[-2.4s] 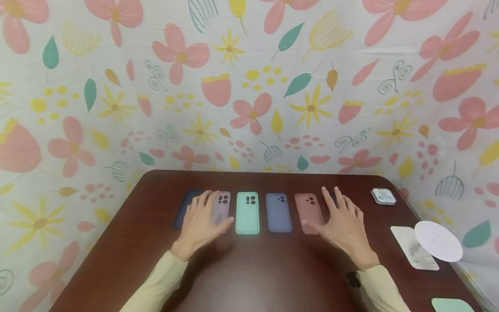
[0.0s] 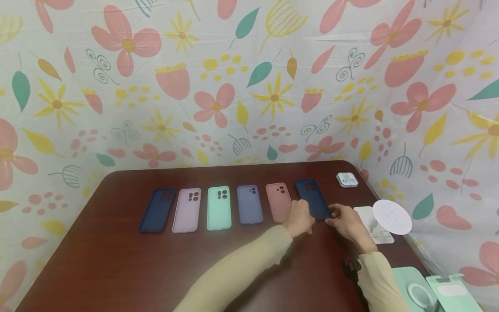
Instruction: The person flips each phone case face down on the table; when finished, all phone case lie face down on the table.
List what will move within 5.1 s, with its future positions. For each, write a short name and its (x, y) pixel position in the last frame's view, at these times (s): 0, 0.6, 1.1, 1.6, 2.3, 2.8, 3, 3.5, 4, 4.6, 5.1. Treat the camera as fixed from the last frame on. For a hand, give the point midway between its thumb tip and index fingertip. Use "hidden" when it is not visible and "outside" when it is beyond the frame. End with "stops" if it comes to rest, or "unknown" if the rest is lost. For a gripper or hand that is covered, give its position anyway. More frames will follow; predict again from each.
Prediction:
left hand: (319, 222) (330, 214) (330, 209) (325, 205) (320, 206) (320, 210) (318, 212) (317, 216) (314, 207) (294, 211) (289, 218)
right hand: (336, 214) (339, 209) (333, 209) (326, 218) (332, 216) (338, 216) (338, 215) (338, 215) (337, 213) (313, 211) (304, 213)

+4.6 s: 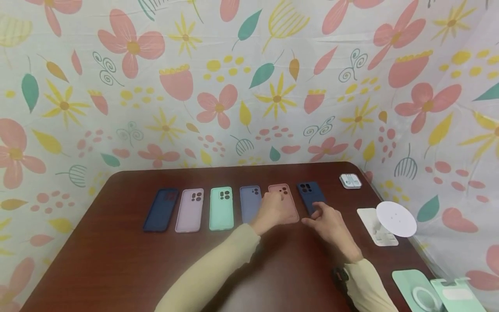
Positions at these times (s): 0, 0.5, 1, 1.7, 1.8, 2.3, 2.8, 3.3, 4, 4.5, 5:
left hand: (297, 212) (291, 219) (288, 219) (289, 218) (290, 217) (296, 215) (299, 211) (298, 208) (292, 206) (287, 208) (287, 211)
right hand: (316, 212) (307, 214) (303, 216) (302, 217) (302, 217) (304, 214) (303, 211) (298, 211) (293, 219) (296, 219) (300, 217)

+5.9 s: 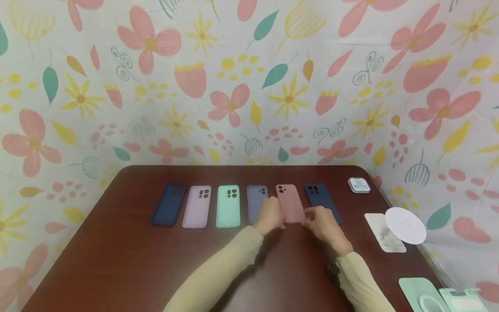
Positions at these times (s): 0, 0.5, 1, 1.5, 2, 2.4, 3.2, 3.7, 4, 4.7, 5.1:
left hand: (290, 218) (290, 218) (290, 214) (265, 215) (263, 220) (262, 220) (262, 218) (267, 211) (270, 209) (275, 212) (268, 205)
right hand: (311, 218) (312, 218) (304, 212) (287, 215) (279, 218) (277, 221) (279, 218) (280, 214) (281, 213) (278, 211) (271, 214)

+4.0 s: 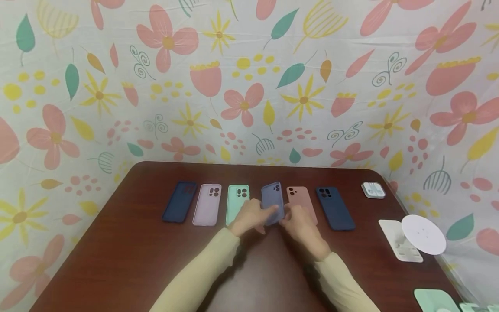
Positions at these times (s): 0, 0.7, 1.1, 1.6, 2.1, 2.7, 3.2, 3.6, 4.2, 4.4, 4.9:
left hand: (280, 210) (285, 213) (278, 206) (269, 208) (272, 219) (269, 220) (244, 209) (236, 221) (242, 214) (241, 209) (249, 210)
right hand: (292, 216) (289, 213) (282, 216) (283, 218) (288, 222) (287, 220) (264, 217) (253, 220) (251, 217) (251, 215) (253, 210)

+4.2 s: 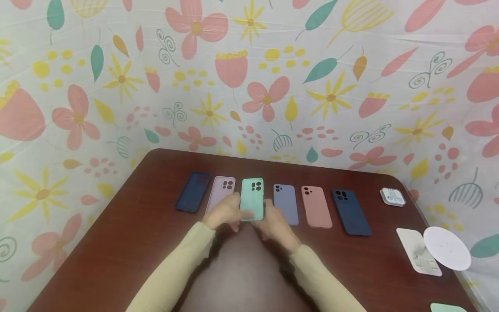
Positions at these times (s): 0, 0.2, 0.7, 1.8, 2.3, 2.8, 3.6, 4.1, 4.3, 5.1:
left hand: (256, 211) (256, 205) (265, 208) (260, 201) (251, 202) (250, 207) (252, 215) (238, 205) (227, 204) (218, 208)
right hand: (265, 214) (265, 213) (267, 208) (260, 212) (261, 214) (266, 215) (267, 217) (253, 211) (243, 212) (231, 215)

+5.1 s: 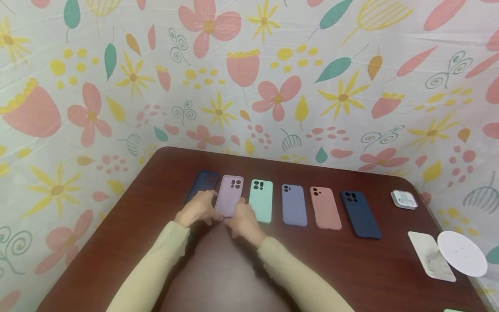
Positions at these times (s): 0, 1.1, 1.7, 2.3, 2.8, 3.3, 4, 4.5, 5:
left hand: (227, 207) (234, 202) (239, 202) (237, 201) (229, 196) (224, 203) (226, 212) (225, 213) (221, 201)
right hand: (239, 214) (242, 210) (242, 205) (238, 204) (238, 210) (239, 219) (243, 223) (243, 222) (238, 212)

